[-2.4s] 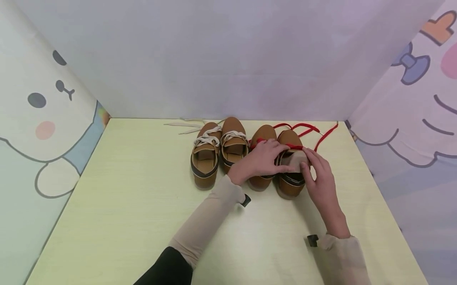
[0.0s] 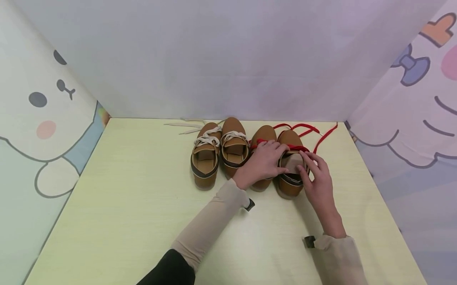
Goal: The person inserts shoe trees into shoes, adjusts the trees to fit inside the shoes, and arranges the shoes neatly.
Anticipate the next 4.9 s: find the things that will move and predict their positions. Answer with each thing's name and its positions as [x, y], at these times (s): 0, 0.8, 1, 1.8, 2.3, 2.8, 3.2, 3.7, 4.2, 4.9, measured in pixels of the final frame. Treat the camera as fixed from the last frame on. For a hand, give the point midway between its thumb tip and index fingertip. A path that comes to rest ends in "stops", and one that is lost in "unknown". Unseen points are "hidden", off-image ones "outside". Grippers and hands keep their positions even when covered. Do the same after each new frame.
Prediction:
left hand: [290, 162] [290, 162] [290, 161] [290, 161] [290, 161] [290, 160] [290, 154] stops

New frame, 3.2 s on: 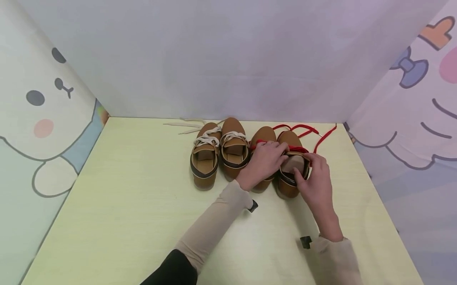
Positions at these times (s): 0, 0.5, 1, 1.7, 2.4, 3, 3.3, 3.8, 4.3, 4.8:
left hand: [289, 155] [289, 153] [289, 153] [289, 153] [289, 153] [292, 158] [292, 158] [292, 158] [291, 158] [289, 172]

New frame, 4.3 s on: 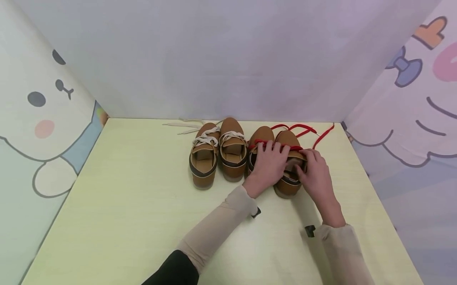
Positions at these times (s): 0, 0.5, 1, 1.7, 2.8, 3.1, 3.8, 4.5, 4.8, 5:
left hand: [289, 157] [287, 171] [287, 173] [287, 174] [286, 174] [287, 176] [287, 177] [287, 177] [289, 171] [289, 162]
right hand: [302, 160] [300, 160] [298, 160] [299, 160] [298, 158] [294, 155] stops

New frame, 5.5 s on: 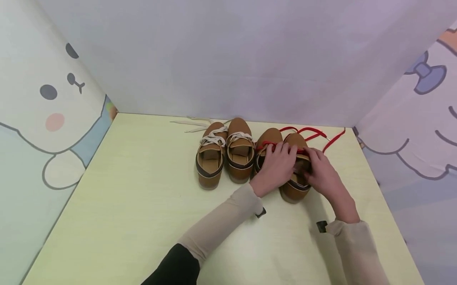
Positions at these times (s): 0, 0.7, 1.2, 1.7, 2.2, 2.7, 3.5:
left hand: [297, 159] [298, 159] [299, 160] [300, 159] [300, 161] [287, 164] [243, 160]
right hand: [307, 161] [308, 161] [308, 160] [309, 161] [310, 161] [316, 166] [324, 176]

